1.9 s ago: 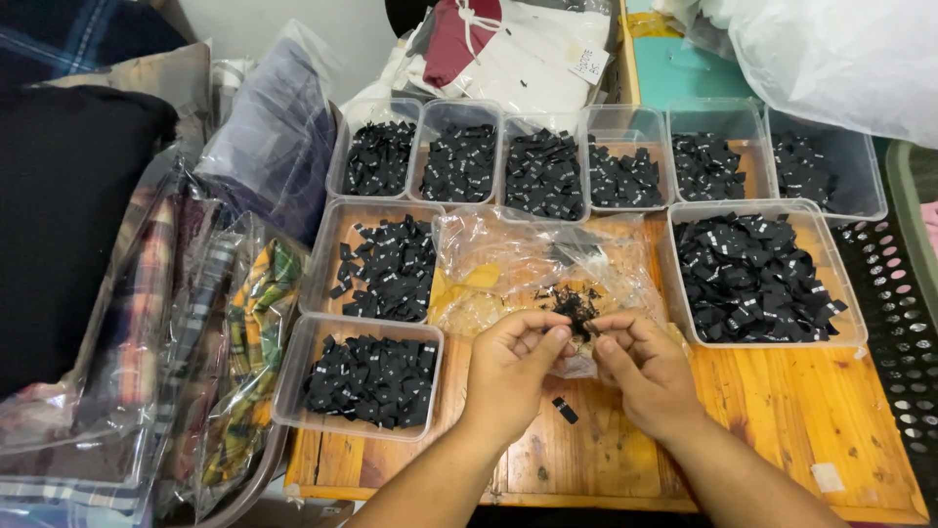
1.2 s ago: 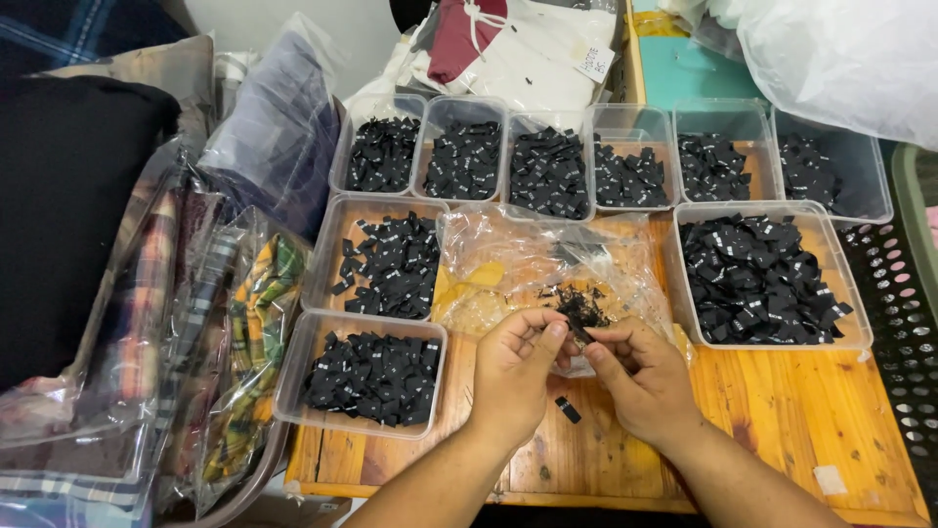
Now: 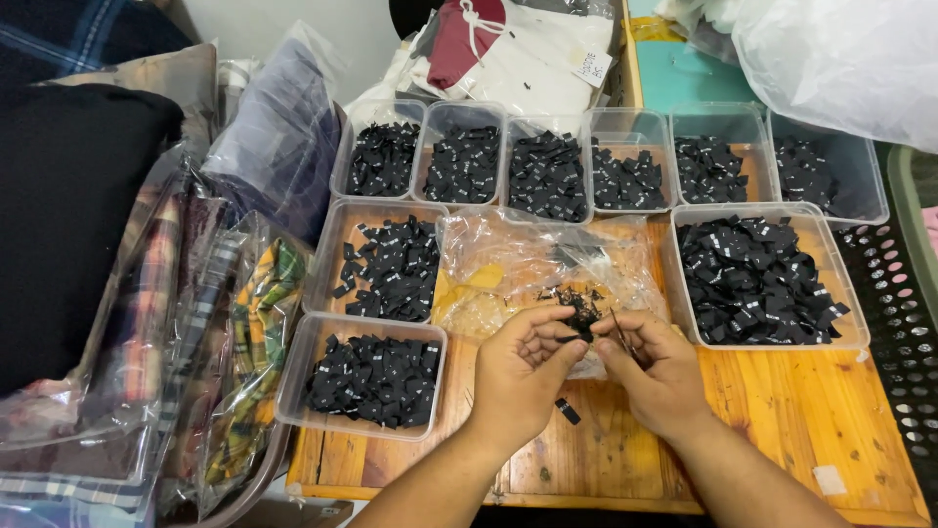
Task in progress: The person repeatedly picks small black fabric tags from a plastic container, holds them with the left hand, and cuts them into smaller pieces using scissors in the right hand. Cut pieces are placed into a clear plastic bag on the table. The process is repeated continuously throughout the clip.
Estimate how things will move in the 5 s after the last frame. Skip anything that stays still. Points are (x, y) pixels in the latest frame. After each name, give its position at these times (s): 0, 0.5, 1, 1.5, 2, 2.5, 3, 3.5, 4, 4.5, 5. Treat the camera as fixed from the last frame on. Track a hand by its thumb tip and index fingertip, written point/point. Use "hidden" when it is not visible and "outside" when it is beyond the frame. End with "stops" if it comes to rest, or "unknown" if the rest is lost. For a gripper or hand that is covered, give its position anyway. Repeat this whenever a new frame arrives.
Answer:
small black thread snips: (623, 337) (623, 341) (624, 335) (640, 321) (646, 321) (635, 325) (608, 335) (608, 347) stops
left hand: (582, 348)/(572, 309) (573, 341)/(563, 302) (572, 347)/(563, 303) (586, 357)/(575, 310) (582, 351)/(574, 303) (591, 343)/(588, 315) (563, 328)/(568, 318) (564, 329)/(568, 323) (569, 333)/(573, 330) stops
right hand: (599, 345)/(595, 330) (597, 346)/(590, 337) (598, 341)/(590, 334) (611, 329)/(608, 338) (612, 330)/(611, 329) (602, 332)/(599, 331) (617, 340)/(603, 321) (599, 350)/(595, 328) stops

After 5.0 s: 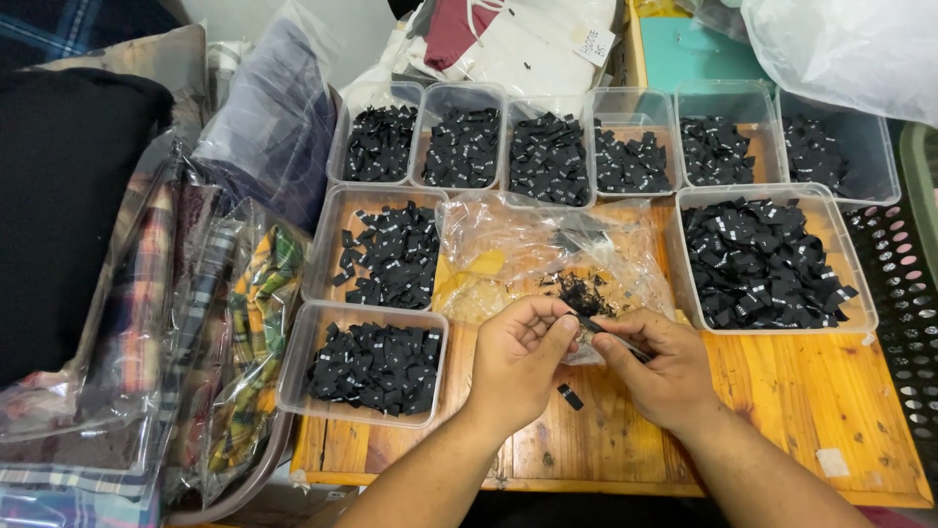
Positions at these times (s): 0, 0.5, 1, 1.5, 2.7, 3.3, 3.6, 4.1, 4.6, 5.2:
small black thread snips: (607, 334) (607, 317) (614, 312) (628, 334) (670, 336) (653, 343) (651, 335) (646, 331) (643, 319) (653, 318)
small black fabric tag: (570, 396) (570, 396) (570, 396) (570, 396) hidden hidden (593, 326) (592, 317) (577, 307) (596, 317)
left hand: (570, 319)/(575, 318) (551, 308)/(568, 298) (556, 319)/(571, 300) (569, 261)/(581, 248) (601, 399)/(604, 401) (566, 420)/(581, 413) (585, 327)/(591, 318) (587, 330)/(583, 300) (571, 316)/(572, 289) (582, 324)/(578, 288)
right hand: (598, 337)/(596, 325) (613, 327)/(605, 303) (620, 330)/(618, 272) (600, 335)/(596, 325) (641, 331)/(630, 329) (629, 335)/(618, 331) (622, 334)/(616, 324) (620, 330)/(609, 323) (605, 326)/(615, 337) (611, 320)/(610, 307)

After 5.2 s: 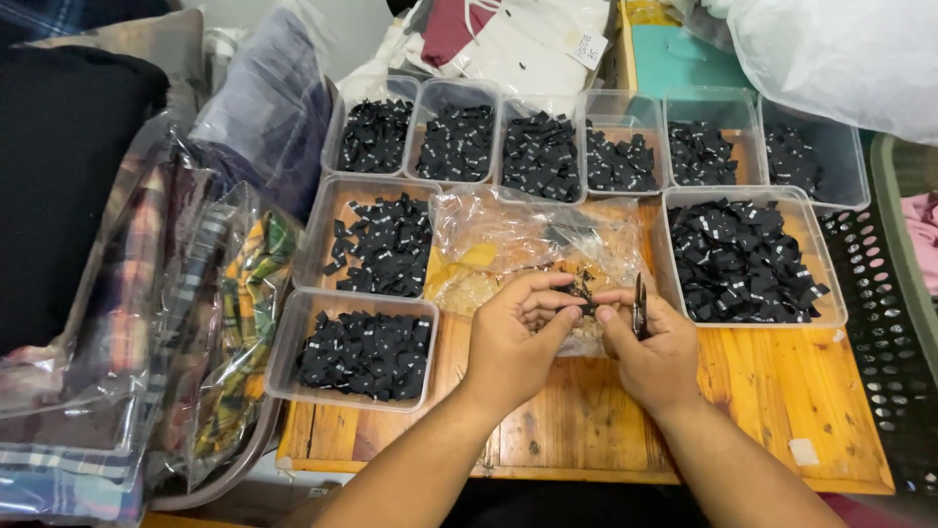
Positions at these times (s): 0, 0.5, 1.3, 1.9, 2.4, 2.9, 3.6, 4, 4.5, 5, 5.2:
small black thread snips: (639, 307) (643, 298) (634, 299) (635, 303) (626, 314) (630, 314) (595, 309) (595, 316) stops
left hand: (572, 310)/(569, 275) (563, 301)/(569, 275) (581, 308)/(585, 290) (582, 308)/(585, 294) (579, 304)/(582, 293) (587, 319)/(590, 302) (567, 296)/(568, 286) (569, 296)/(571, 287) (574, 305)/(576, 298) stops
right hand: (600, 309)/(598, 296) (601, 309)/(602, 306) (591, 308)/(596, 300) (592, 312)/(595, 303) (592, 314)/(593, 301) (594, 319)/(593, 315) (610, 319)/(597, 303) (598, 322)/(592, 303) stops

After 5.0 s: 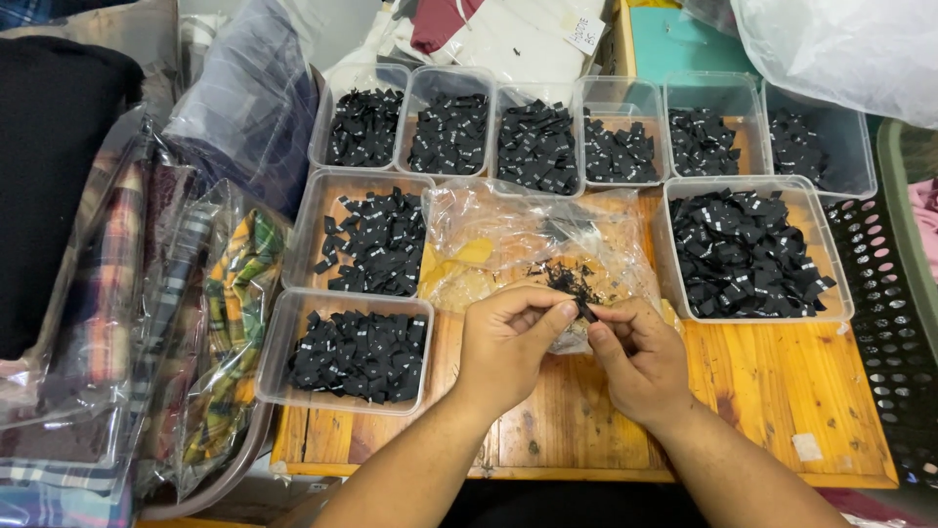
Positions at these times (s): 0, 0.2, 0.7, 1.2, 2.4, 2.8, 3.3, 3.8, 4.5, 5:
small black thread snips: (594, 317) (594, 317) (593, 317) (593, 318) (593, 315) (591, 314) hidden hidden (617, 317) (615, 317)
left hand: (574, 304)/(575, 299) (573, 304)/(574, 297) (574, 305)/(575, 299) (575, 307)/(576, 299) (577, 309)/(577, 304) (576, 308)/(578, 302) (566, 295)/(569, 293) (564, 296)/(567, 291) (545, 289)/(572, 294) (576, 304)/(578, 294)
right hand: (598, 325)/(590, 309) (598, 324)/(591, 309) (597, 324)/(590, 310) (599, 324)/(590, 309) (597, 319)/(591, 307) (595, 318)/(590, 307) (587, 313)/(578, 308) (605, 308)/(591, 298) (596, 310)/(599, 284) (594, 313)/(600, 288)

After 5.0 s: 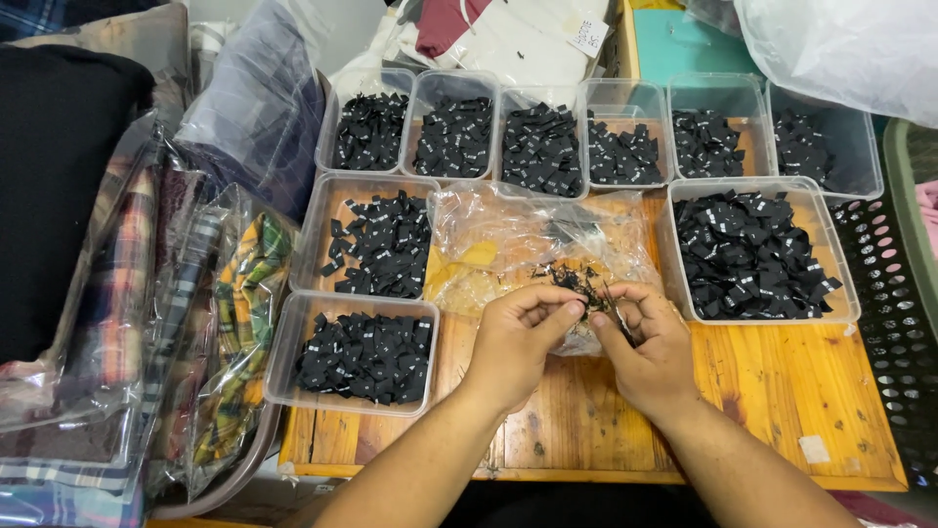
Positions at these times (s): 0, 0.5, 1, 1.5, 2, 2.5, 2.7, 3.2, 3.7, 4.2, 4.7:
small black thread snips: (619, 318) (619, 315) (624, 314) (617, 317) (618, 319) (625, 317) (609, 308) (597, 322) stops
small black fabric tag: (586, 305) (577, 301) (588, 306) (592, 310) (592, 310) (588, 306) (582, 301) (562, 293) stops
left hand: (579, 306)/(581, 296) (573, 303)/(569, 291) (583, 313)/(577, 302) (584, 316)/(594, 308) (583, 318)/(591, 305) (576, 308)/(583, 298) (573, 306)/(577, 295) (553, 296)/(564, 294) (558, 298)/(568, 296) stops
right hand: (598, 315)/(604, 290) (596, 313)/(594, 295) (601, 311)/(597, 303) (598, 314)/(593, 309) (595, 318)/(592, 313) (610, 316)/(600, 297) (614, 316)/(593, 301) (588, 324)/(586, 305) stops

